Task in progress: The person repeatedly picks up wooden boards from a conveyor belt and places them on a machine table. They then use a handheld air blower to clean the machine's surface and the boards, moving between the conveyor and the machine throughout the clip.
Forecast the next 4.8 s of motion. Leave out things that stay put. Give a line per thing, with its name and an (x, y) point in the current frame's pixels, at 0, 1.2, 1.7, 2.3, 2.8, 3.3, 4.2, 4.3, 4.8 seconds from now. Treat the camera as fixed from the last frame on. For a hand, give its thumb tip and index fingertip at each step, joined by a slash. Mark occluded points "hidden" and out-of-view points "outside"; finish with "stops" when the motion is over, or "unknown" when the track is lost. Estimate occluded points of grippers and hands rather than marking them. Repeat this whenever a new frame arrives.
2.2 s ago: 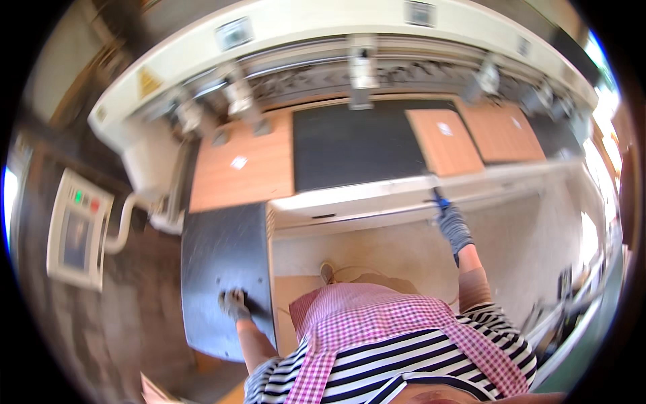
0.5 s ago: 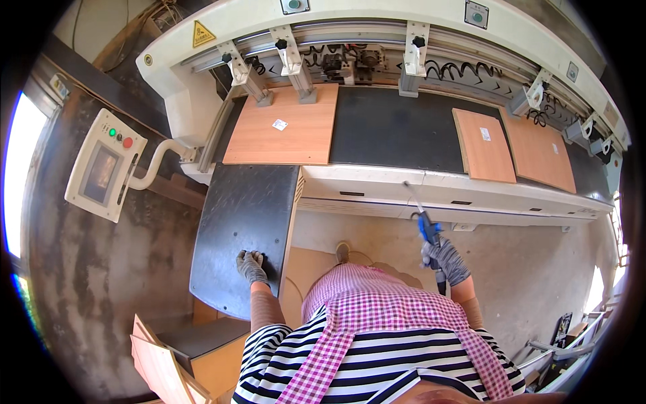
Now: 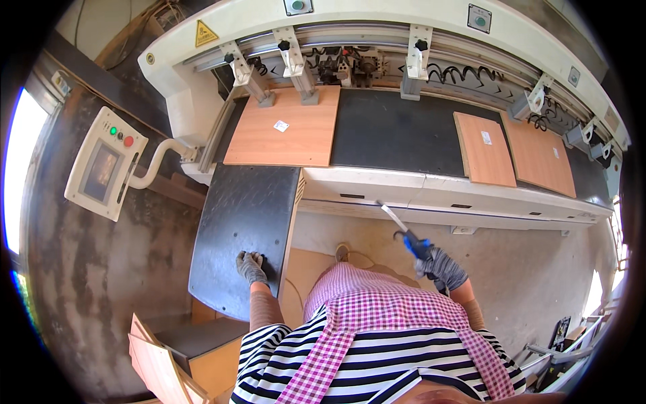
blue air blow gun: (415, 245) (434, 237) (411, 245) (435, 202) (414, 169) (395, 135) (382, 109) stops
large wooden board with label: (284, 128) (284, 128) (284, 128) (284, 128) (284, 128) (286, 128) (380, 171) (446, 176) (536, 192)
left hand: (248, 252)/(242, 250) (248, 252)/(243, 249) (249, 248)/(244, 245) (252, 250)/(247, 246) (244, 229)/(240, 226) (232, 153)/(224, 154) (315, 187)/(303, 186) (364, 205)/(352, 204) (519, 198)/(512, 196)
right hand: (418, 260)/(417, 254) (430, 256)/(431, 248) (411, 261)/(410, 253) (425, 218)/(429, 221) (400, 173)/(399, 171) (388, 134)/(397, 132) (396, 238)/(407, 236) (464, 250)/(468, 251) (565, 233)/(563, 238)

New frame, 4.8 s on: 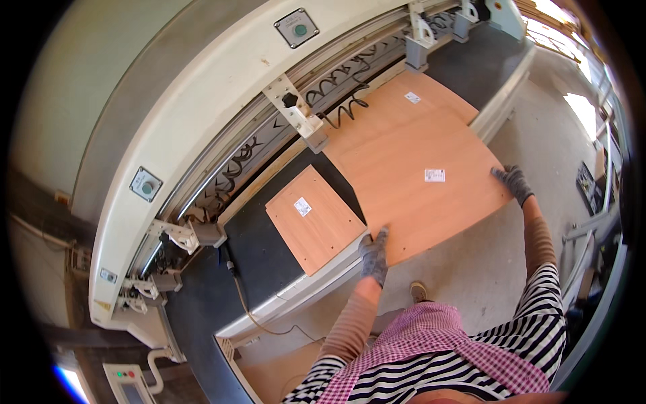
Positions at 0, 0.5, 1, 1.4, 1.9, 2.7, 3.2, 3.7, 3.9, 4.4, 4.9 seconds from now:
blue air blow gun: (224, 254) (224, 254) (224, 254) (224, 254) (224, 254) (224, 254) (224, 254) (224, 254) (228, 248) (238, 235) (205, 300)
large wooden board with label: (416, 177) (417, 136) (408, 145) (399, 155) (382, 172) stops
grooved wooden board with label: outside outside outside outside outside (207, 317) (200, 307) stops
left hand: (385, 227)/(378, 226) (397, 329)/(399, 321) outside outside outside (228, 338)/(220, 344) (215, 325)/(211, 330) (258, 397)/(254, 396) (260, 399)/(257, 398) outside outside
right hand: (494, 168)/(498, 170) (445, 152)/(451, 141) outside outside (243, 398)/(249, 392) (200, 307)/(195, 296) (197, 293)/(193, 283) (125, 284)/(117, 274) (127, 284)/(121, 274) (247, 253)/(252, 238) (213, 317)/(207, 311)

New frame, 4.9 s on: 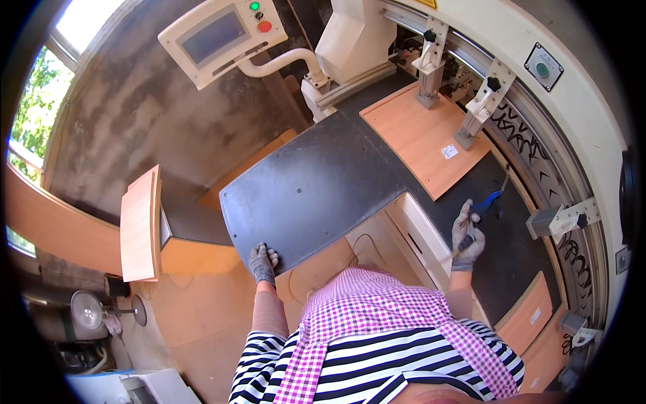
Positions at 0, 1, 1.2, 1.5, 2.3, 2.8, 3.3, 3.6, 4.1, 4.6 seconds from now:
blue air blow gun: (486, 205) (426, 184) (381, 213) (324, 244) (424, 352) (407, 287) (442, 280) (429, 289) (434, 306) (397, 276)
left hand: (263, 246)/(264, 243) (270, 244)/(270, 241) (273, 247)/(273, 242) (273, 244)/(275, 240) (300, 203)/(301, 202) (295, 205)/(297, 205) (288, 206)/(290, 207) (290, 204)/(292, 206) (293, 202)/(294, 203) (306, 179)/(306, 171)
right hand: (477, 232)/(478, 214) (433, 242)/(407, 197) (377, 252)/(359, 220) (330, 258)/(325, 265) (413, 357)/(402, 356) (395, 304)/(393, 311) (426, 291)/(423, 296) (412, 300)/(410, 305) (418, 315)/(413, 320) (394, 296)/(391, 300)

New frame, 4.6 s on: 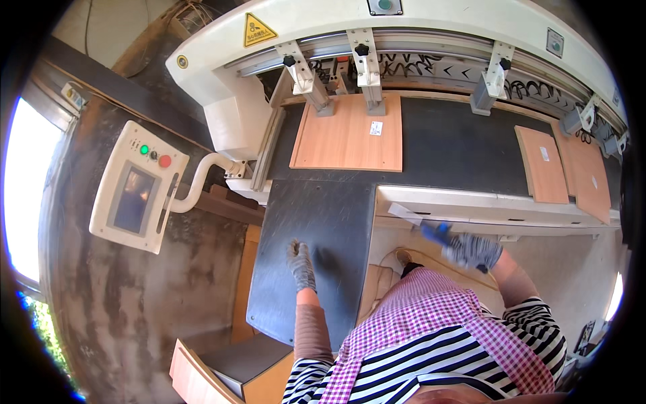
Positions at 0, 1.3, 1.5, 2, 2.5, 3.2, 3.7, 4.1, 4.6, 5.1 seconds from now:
blue air blow gun: (436, 233) (481, 133) (481, 133) (481, 133) (481, 133) (483, 136) (505, 186) (549, 244) (463, 218) (447, 204)
grooved wooden board with label: (348, 134) (339, 186) (337, 193) (344, 144) (345, 134) stops
left hand: (303, 245)/(297, 239) (366, 249)/(355, 243) (342, 249)/(321, 254) (372, 192)/(345, 190) (365, 203)/(353, 200) (336, 273)/(328, 265) (325, 269)/(320, 263) (332, 268)/(325, 257) (332, 256)/(326, 255) (320, 248)/(322, 243)
right hand: (449, 247)/(450, 252) (351, 184)/(351, 167) (354, 198)/(354, 179) (358, 131)/(356, 123) (360, 116)/(357, 100) (478, 150)/(491, 142) (502, 207)/(498, 186) (555, 237)/(548, 241) (457, 231)/(459, 234) (445, 219)/(447, 226)

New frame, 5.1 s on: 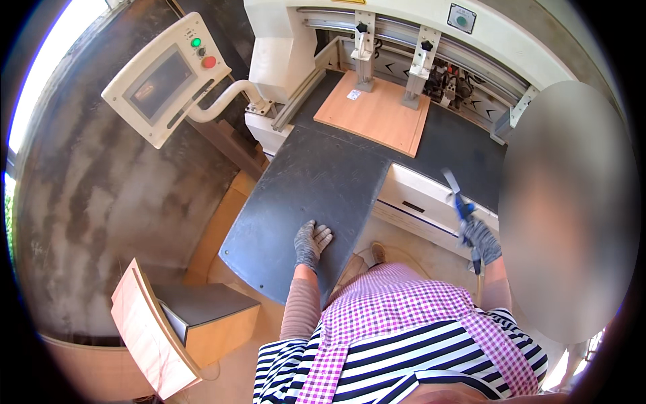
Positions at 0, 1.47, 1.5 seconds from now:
blue air blow gun: (463, 209) (496, 230) (496, 229)
left hand: (313, 225)/(315, 220) (315, 236)/(317, 233) (315, 236)/(316, 233)
right hand: (461, 221)/(461, 230) (486, 244)/(487, 248) (490, 241)/(490, 245)

